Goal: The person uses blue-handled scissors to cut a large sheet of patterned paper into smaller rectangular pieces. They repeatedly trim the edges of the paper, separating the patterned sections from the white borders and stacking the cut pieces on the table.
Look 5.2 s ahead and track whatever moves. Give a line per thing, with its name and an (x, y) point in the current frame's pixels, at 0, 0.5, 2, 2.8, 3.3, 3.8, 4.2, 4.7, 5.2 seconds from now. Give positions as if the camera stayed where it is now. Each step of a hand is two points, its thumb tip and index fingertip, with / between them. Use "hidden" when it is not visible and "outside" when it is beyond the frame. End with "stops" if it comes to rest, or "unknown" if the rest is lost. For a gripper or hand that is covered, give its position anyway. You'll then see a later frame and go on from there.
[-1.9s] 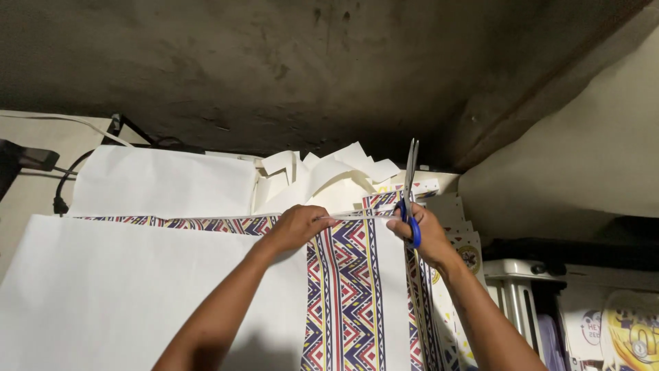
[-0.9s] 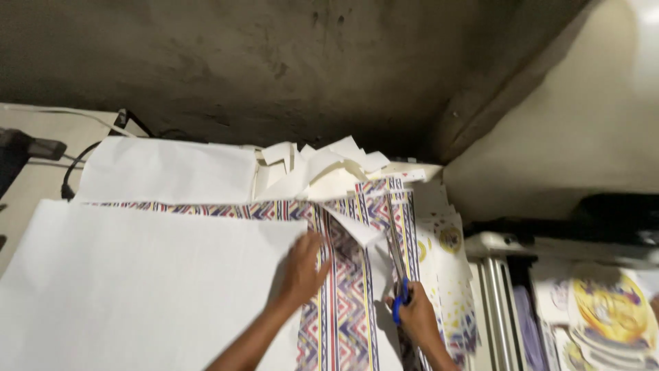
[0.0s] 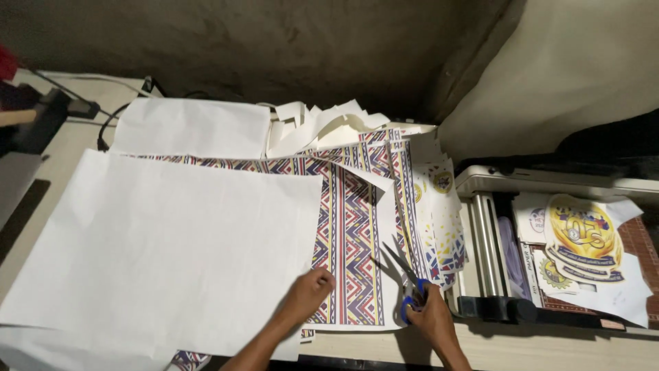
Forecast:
blue-handled scissors: (412, 280) (377, 253) stops
large patterned paper sheet with white back: (206, 247) (206, 247) (217, 239) (217, 235) (219, 232) (218, 231) (220, 231) (222, 230) (228, 224)
left hand: (335, 284)/(336, 288) (332, 209)/(333, 194) (328, 164)/(323, 171) (331, 172)/(315, 176) (332, 174)/(331, 157) (327, 170)/(328, 156) (332, 204)/(333, 194) (328, 208)/(318, 195) (306, 185)/(299, 179)
right hand: (408, 304)/(421, 288) (390, 271)/(392, 262) (383, 173)/(390, 165) (346, 208)/(346, 185) (368, 210)/(353, 205) (368, 210)/(355, 208) (362, 207)/(358, 200) (346, 214)/(356, 205) (389, 211)/(394, 198)

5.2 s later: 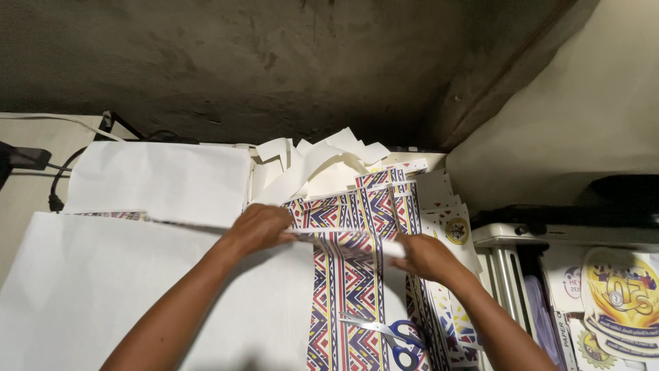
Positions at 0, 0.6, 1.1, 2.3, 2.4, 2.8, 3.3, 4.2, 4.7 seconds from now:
blue-handled scissors: (383, 329) (387, 321) outside outside outside outside outside outside outside
large patterned paper sheet with white back: (206, 301) (190, 323) (189, 333) (201, 324) stops
left hand: (295, 246)/(286, 238) (336, 367)/(331, 354) outside outside outside outside outside outside outside
right hand: (390, 269)/(394, 250) (406, 334)/(406, 317) outside outside outside outside outside outside outside

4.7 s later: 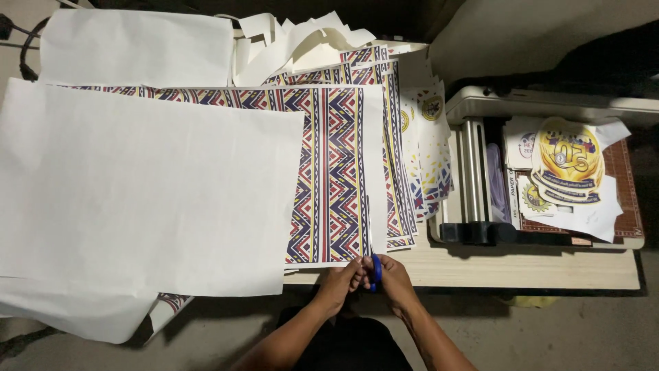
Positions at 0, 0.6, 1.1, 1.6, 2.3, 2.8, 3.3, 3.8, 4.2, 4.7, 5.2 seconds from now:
blue-handled scissors: (373, 249) (371, 231) (369, 215) (368, 197) (366, 172) (366, 164) (368, 164) (369, 157) (371, 151) (373, 141) (409, 227)
left hand: (357, 259)/(360, 275) (359, 266)/(359, 277) (358, 269)/(359, 280) (357, 272)/(357, 285) (356, 278)/(357, 287) (367, 307)/(368, 314) (361, 229)/(363, 227) (360, 230)/(356, 232) (366, 227)/(360, 229) (360, 227)/(357, 227) (385, 136)/(391, 130)
right hand: (366, 257)/(362, 263) (364, 239)/(361, 243) (361, 221)/(360, 227) (360, 203)/(357, 210) (358, 180)/(357, 187) (356, 171)/(356, 176) (360, 170)/(359, 176) (360, 162)/(359, 169) (360, 158)/(361, 164) (365, 149)/(364, 157) (398, 238)/(399, 234)

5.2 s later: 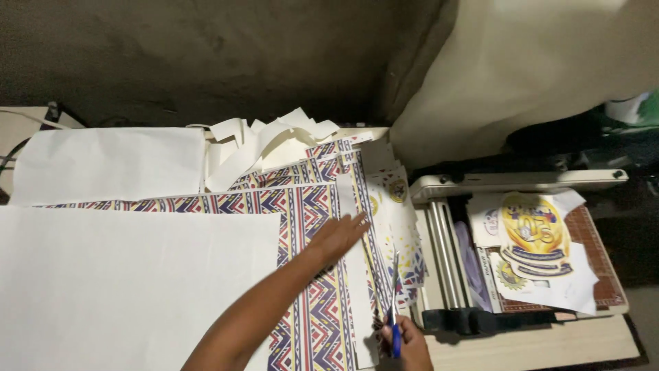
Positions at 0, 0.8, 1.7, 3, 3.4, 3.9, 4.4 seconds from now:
blue-handled scissors: (394, 312) (378, 292) (371, 282) outside outside outside outside
long white paper strip: (354, 268) (328, 186) (286, 145) stops
left hand: (358, 230)/(363, 220) (275, 145)/(277, 145) (219, 184)/(212, 175) (308, 361)/(310, 346) (304, 356)/(310, 349) (306, 356)/(305, 358) (307, 356)/(303, 359)
right hand: (385, 327)/(385, 321) (371, 305)/(374, 298) (366, 300)/(368, 291) outside outside outside outside

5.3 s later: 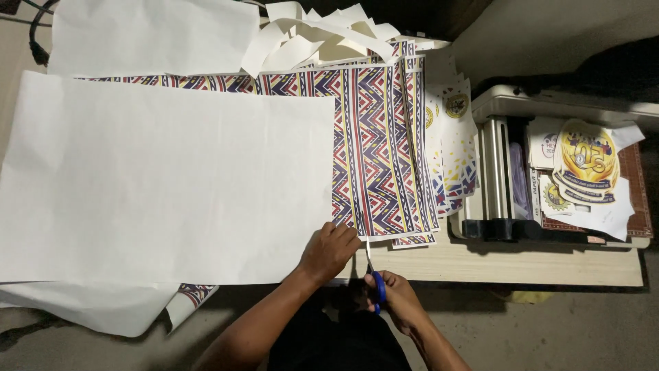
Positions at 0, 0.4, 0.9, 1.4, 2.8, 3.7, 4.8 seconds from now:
blue-handled scissors: (373, 270) (374, 262) (374, 260) (376, 243) (369, 190) (366, 164) (363, 152)
right hand: (367, 276)/(369, 284) (369, 265)/(370, 277) (367, 266)/(369, 272) (367, 249)/(367, 255) (361, 195)/(359, 205) (356, 172)/(360, 179) (351, 157)/(353, 166)

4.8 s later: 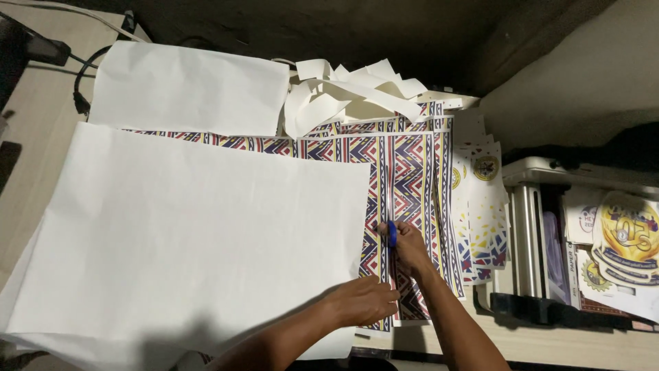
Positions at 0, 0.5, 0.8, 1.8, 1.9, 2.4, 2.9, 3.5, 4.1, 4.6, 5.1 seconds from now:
blue-handled scissors: (391, 218) (389, 198) (391, 194) (392, 177) (393, 175) (389, 189) (408, 187) (406, 176) (422, 165) (425, 167) (429, 169)
large patterned paper sheet with white back: (227, 237) (223, 237) (225, 237) (224, 235) (225, 235) (217, 240) (237, 228) (248, 226) (180, 235) (16, 278) (146, 205)
left hand: (386, 310)/(384, 311) (383, 314)/(380, 315) (382, 317)/(378, 318) (381, 315)/(378, 316) (381, 315)/(377, 317) (374, 315)/(376, 316) (355, 340)/(368, 293) (302, 305)/(303, 291) outside unknown
right hand: (379, 224)/(381, 231) (379, 204)/(380, 213) (380, 201)/(382, 209) (384, 188)/(386, 194) (384, 185)/(385, 191) (378, 198)/(379, 202) (394, 196)/(400, 191) (399, 186)/(403, 182) (423, 169)/(425, 165) unknown

